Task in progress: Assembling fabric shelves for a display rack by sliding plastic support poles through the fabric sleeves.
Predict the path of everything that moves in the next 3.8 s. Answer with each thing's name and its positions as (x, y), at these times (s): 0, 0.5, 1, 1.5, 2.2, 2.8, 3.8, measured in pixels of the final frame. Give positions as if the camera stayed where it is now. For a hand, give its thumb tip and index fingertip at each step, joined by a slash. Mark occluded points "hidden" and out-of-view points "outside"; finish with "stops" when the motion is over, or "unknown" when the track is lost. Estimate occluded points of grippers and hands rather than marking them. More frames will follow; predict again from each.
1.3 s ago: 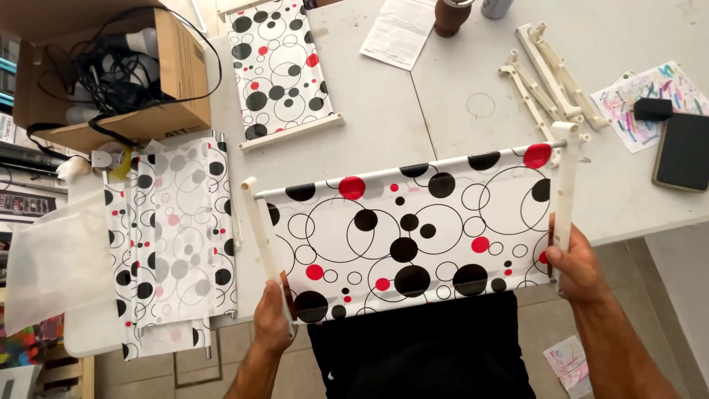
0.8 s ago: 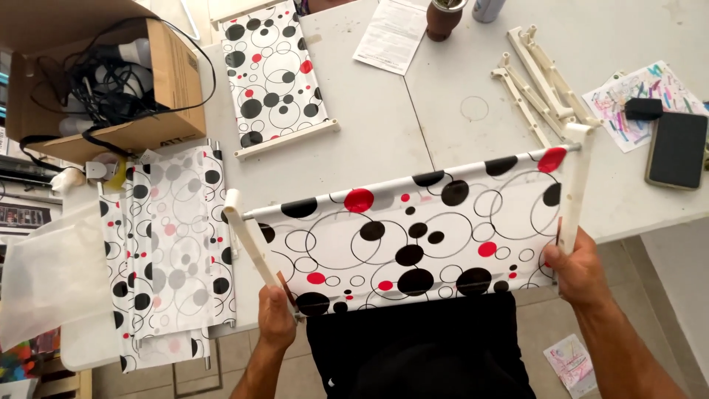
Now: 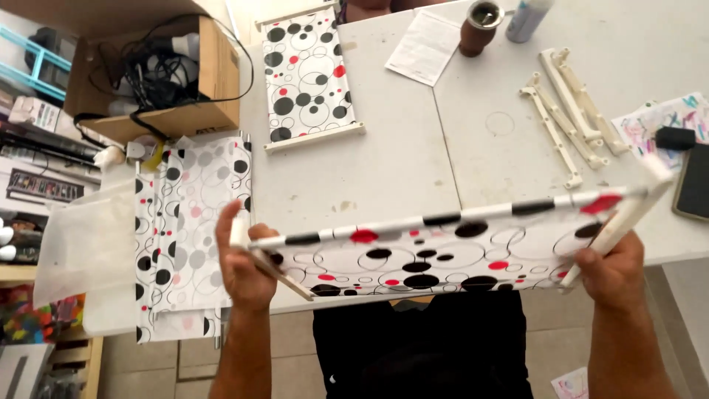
dotted fabric shelf with plastic side brackets: (430, 253) (447, 293) (444, 301) (439, 264) (442, 271) (446, 242) (333, 123)
left hand: (231, 258)/(236, 205) (240, 289)/(242, 300) (251, 311)/(293, 315) (259, 271)/(298, 269) (278, 253)/(336, 255) (306, 281)/(326, 271) (326, 226)/(332, 215)
right hand: (580, 252)/(580, 243) (658, 286)/(650, 271) (684, 280)/(627, 303) (648, 256)/(598, 250) (613, 236)/(523, 231) (617, 203)/(584, 205) (524, 216)/(516, 216)

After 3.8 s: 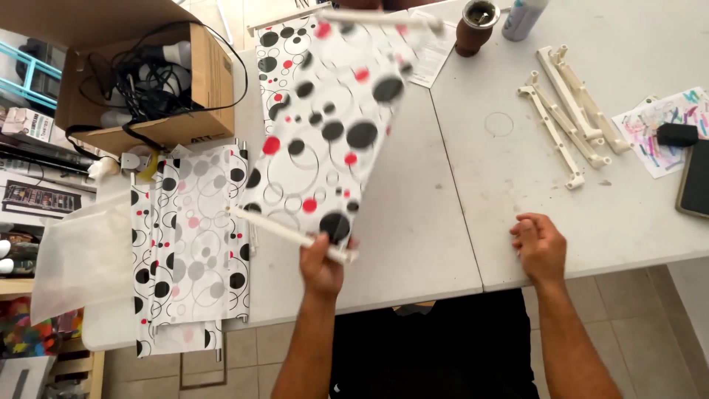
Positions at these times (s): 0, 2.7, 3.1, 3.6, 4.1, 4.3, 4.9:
dotted fabric shelf with plastic side brackets: (330, 131) (292, 100) stops
dotted fabric panel with two poles: (199, 235) (199, 235) (199, 235) (198, 236) (195, 239) (189, 236) (203, 220)
right hand: (528, 219)/(520, 219) (500, 226)/(508, 221) (507, 222)/(514, 218) (498, 228)/(504, 221) (494, 231)/(501, 228) stops

